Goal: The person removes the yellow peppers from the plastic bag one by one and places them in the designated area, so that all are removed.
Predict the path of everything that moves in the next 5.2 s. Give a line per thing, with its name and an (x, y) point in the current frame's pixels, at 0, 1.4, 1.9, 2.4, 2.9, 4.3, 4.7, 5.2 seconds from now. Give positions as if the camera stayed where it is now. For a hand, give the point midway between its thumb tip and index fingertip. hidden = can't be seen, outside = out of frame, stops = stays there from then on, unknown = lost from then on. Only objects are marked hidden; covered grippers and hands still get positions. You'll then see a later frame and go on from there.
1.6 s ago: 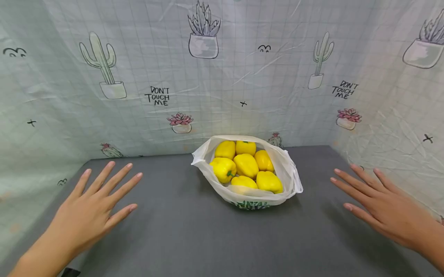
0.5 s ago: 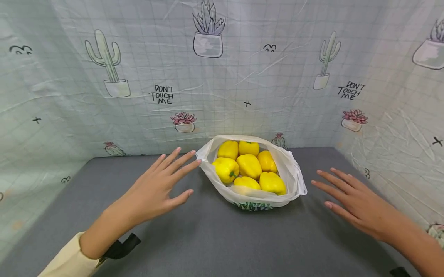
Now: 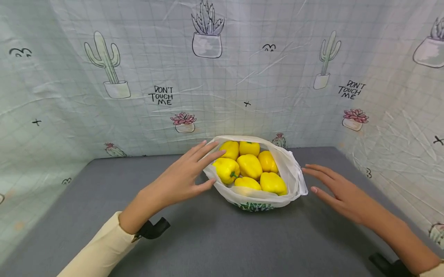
yellow bell pepper: (227, 170) (227, 170) (228, 169) (229, 172) (229, 170) (221, 160) (211, 162) (197, 173)
left hand: (218, 167) (226, 166) (224, 164) (227, 170) (237, 168) (228, 161) (218, 169) (205, 178)
right hand: (306, 180) (285, 172) (284, 172) (282, 171) (282, 171) (285, 171) stops

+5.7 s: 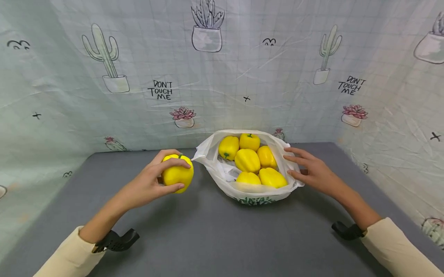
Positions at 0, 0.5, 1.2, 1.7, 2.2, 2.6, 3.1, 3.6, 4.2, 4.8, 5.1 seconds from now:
yellow bell pepper: (178, 173) (161, 169) (151, 162) (146, 163) (134, 164) (128, 164) (130, 164) (134, 161) (136, 159) stops
left hand: (184, 178) (166, 170) (156, 166) (149, 167) (135, 167) (129, 166) (129, 165) (134, 163) (135, 160) (137, 159) (137, 158)

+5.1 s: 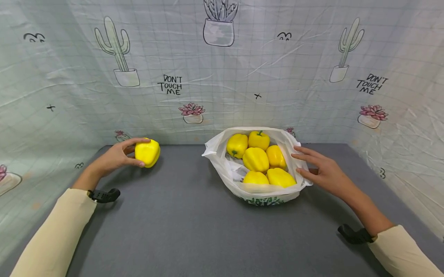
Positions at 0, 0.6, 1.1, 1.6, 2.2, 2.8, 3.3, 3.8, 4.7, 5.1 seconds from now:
left hand: (146, 153) (143, 152) (144, 153) (143, 154) (144, 154) (148, 130) (176, 133) (192, 142) (234, 166) (248, 167)

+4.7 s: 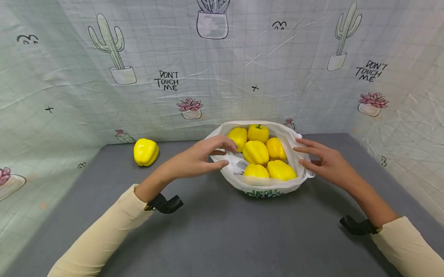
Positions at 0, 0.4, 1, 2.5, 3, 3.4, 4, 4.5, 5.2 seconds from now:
yellow bell pepper: (255, 152) (255, 152) (255, 152) (255, 154) (255, 155) (253, 153) (251, 143) (254, 133) (254, 138)
left hand: (231, 159) (246, 159) (257, 145) (259, 145) (258, 158) (257, 156) (259, 145) (253, 138) (259, 140)

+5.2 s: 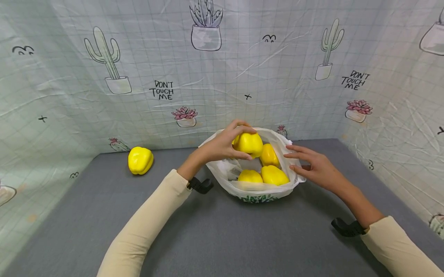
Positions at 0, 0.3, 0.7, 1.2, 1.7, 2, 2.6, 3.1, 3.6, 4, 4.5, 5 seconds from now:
yellow bell pepper: (248, 144) (246, 143) (243, 142) (239, 141) (232, 141) (229, 140) (211, 130) (197, 133) (178, 138) (170, 144) (167, 142) (161, 140)
left hand: (253, 146) (250, 142) (246, 138) (239, 139) (232, 138) (228, 138) (210, 128) (195, 128) (176, 136) (173, 142) (166, 141) (158, 141)

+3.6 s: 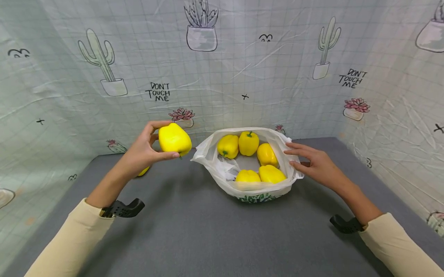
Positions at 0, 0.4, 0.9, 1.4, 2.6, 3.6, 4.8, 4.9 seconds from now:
yellow bell pepper: (175, 140) (167, 146) (164, 143) (158, 142) (152, 134) (154, 140) (159, 157) (160, 158)
left hand: (173, 137) (170, 144) (163, 143) (155, 143) (151, 129) (156, 140) (160, 159) (161, 160)

